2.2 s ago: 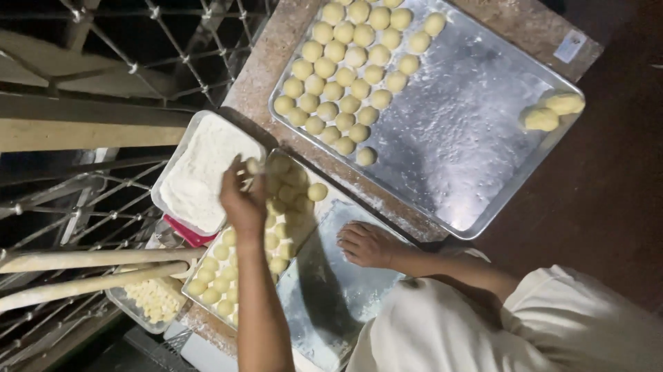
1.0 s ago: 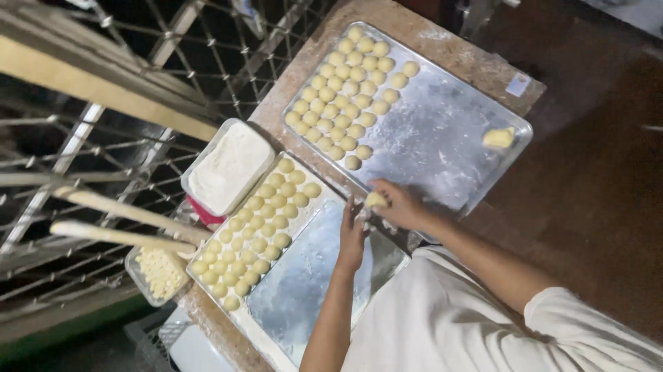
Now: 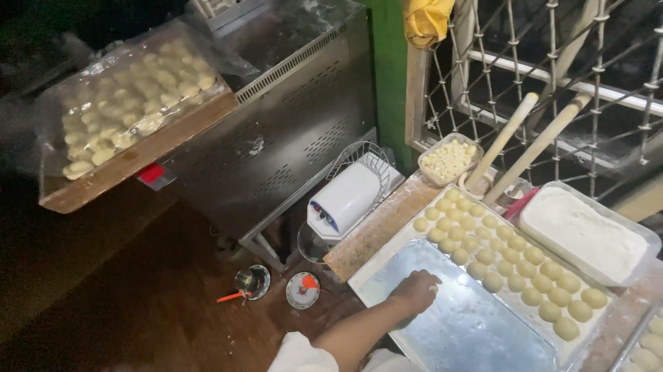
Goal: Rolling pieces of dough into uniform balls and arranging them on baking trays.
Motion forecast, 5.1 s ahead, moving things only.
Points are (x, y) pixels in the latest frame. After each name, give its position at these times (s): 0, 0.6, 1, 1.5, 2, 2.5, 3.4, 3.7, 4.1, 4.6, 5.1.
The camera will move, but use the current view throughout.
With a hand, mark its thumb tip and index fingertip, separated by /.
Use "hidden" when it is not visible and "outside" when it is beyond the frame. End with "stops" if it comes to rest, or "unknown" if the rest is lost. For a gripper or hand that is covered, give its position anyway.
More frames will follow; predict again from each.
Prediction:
left hand: (429, 290)/(439, 283) (464, 297)/(462, 276) (446, 310)/(455, 295) (444, 296)/(452, 289) (433, 285)/(436, 280) (434, 295)/(438, 291) (444, 290)/(449, 286) (435, 301)/(438, 300) (442, 296)/(446, 294) (429, 283)/(430, 280) (441, 298)/(444, 294)
right hand: (602, 279)/(616, 255) (461, 344)/(478, 335) (468, 337)/(472, 341) (473, 339)/(474, 332) (492, 348)/(492, 344) (483, 352)/(484, 343) (473, 319)/(476, 318) (469, 333)/(475, 331) (468, 320)/(471, 318) (484, 344)/(491, 339) (464, 331)/(471, 325)

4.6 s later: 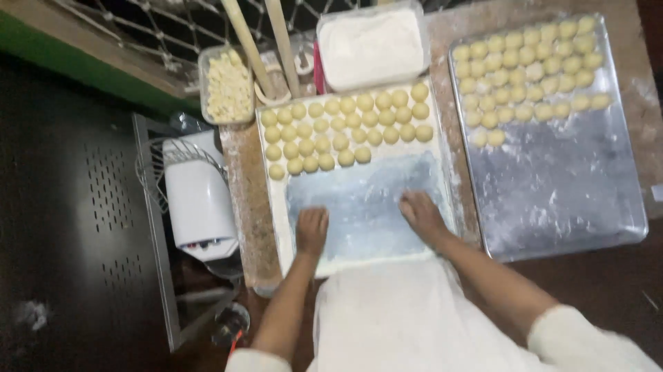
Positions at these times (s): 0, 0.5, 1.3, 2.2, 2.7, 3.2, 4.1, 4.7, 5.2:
left hand: (331, 224)/(330, 220) (349, 225)/(347, 219) (345, 213)/(342, 215) (357, 224)/(354, 225) (315, 228)/(297, 211) (346, 217)/(341, 203) (304, 218)/(294, 207) (301, 228)/(291, 217) (303, 230)/(294, 219)
right hand: (400, 217)/(400, 208) (383, 223)/(382, 214) (380, 211)/(384, 210) (382, 227)/(385, 225) (395, 213)/(398, 213) (398, 228)/(416, 200) (392, 214)/(394, 212) (393, 213)/(396, 211) (388, 218)/(393, 209)

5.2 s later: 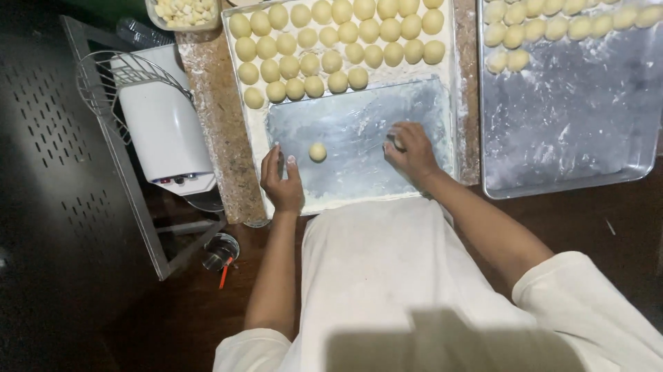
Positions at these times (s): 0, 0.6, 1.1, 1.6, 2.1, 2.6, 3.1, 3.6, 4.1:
small yellow dough ball: (398, 143) (386, 149) (382, 161) (382, 157) (392, 44) outside outside (546, 54) (539, 56)
left hand: (289, 158)/(278, 144) (355, 156)/(353, 147) (374, 163)/(375, 159) (308, 139)/(314, 141) (244, 156)/(224, 149) (238, 144)/(213, 141) (241, 144)/(217, 140) (253, 150)/(230, 145) (275, 162)/(254, 151)
right hand: (387, 144)/(394, 132) (380, 161)/(388, 134) (376, 171)/(384, 140) (376, 168)/(382, 139) (393, 41)/(390, 30) outside outside (539, 57)/(554, 45) (543, 75)/(570, 51)

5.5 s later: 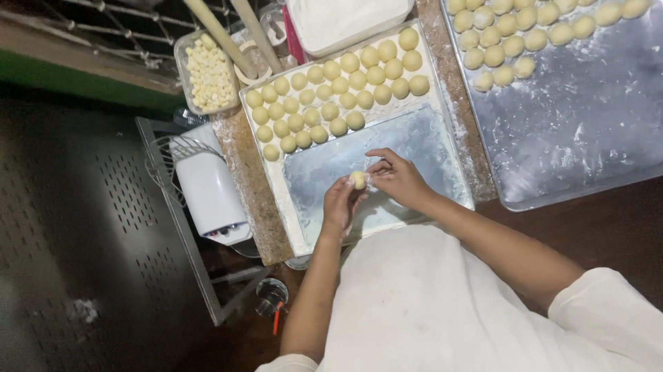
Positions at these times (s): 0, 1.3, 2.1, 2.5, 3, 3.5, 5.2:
small yellow dough ball: (357, 180) outside (551, 59) stops
floured tray with metal plate and dough balls: (350, 136) (350, 136) (350, 136) (350, 136) (350, 136) (358, 150) (382, 163)
left hand: (354, 180)/(358, 177) outside (512, 122)/(512, 117) (372, 277)/(357, 254) (275, 330)/(263, 324) (293, 250)/(277, 239) (306, 236)/(299, 226)
right hand: (372, 183)/(366, 157) (540, 78)/(561, 55) (552, 107)/(556, 92) (405, 209)/(401, 197) (390, 252)/(387, 243) (463, 185)/(475, 165) (495, 167)/(505, 157)

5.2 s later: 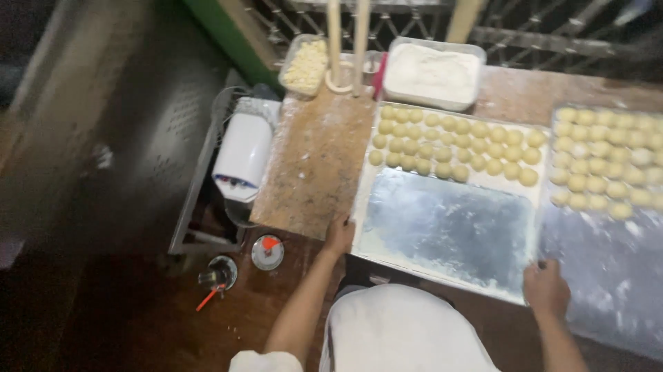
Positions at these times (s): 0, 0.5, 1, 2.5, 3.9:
floured tray with metal plate and dough balls: (453, 198) (445, 188) stops
wooden-framed tray of dough pieces: outside outside outside (276, 180) (283, 168)
clear plastic sheet: outside outside outside (281, 174) (276, 158)
left hand: (354, 217)/(350, 208) outside/(20, 238) outside (251, 258)/(250, 257) (203, 213)/(216, 209)

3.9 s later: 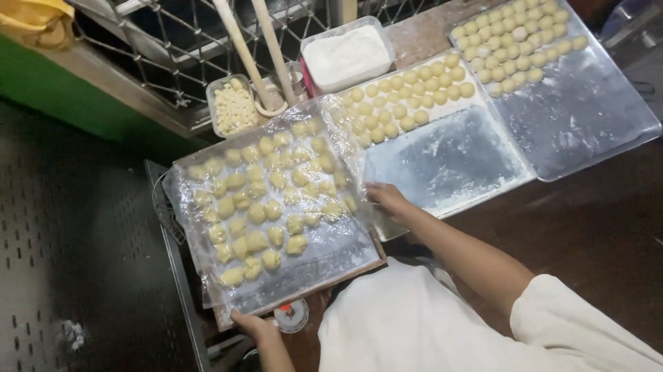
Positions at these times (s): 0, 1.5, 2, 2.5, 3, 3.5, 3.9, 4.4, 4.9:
clear plastic sheet: (271, 205) (285, 205) (278, 211) (272, 200) stops
rough yellow dough piece: (197, 173) (197, 173) (197, 173) (190, 172) (177, 164) (259, 192) (399, 179) (428, 169) (424, 167)
rough yellow dough piece: (213, 165) (213, 165) (213, 165) (204, 160) (194, 153) (379, 138) (503, 133) (494, 145) (490, 149)
left hand: (233, 308)/(240, 297) (192, 167)/(189, 147) (197, 206)/(196, 210) (193, 176)/(195, 165) (173, 162)/(168, 154) (249, 186)/(253, 166) (403, 149)/(408, 162) (452, 166)/(442, 159) (389, 191)/(368, 188)
right hand: (366, 195)/(363, 187) (320, 111)/(310, 99) (327, 146)/(327, 139) (208, 162)/(210, 163) (194, 156)/(195, 149) (385, 137)/(375, 124) (500, 114)/(497, 125) (495, 153)/(484, 139) (470, 156)/(460, 132)

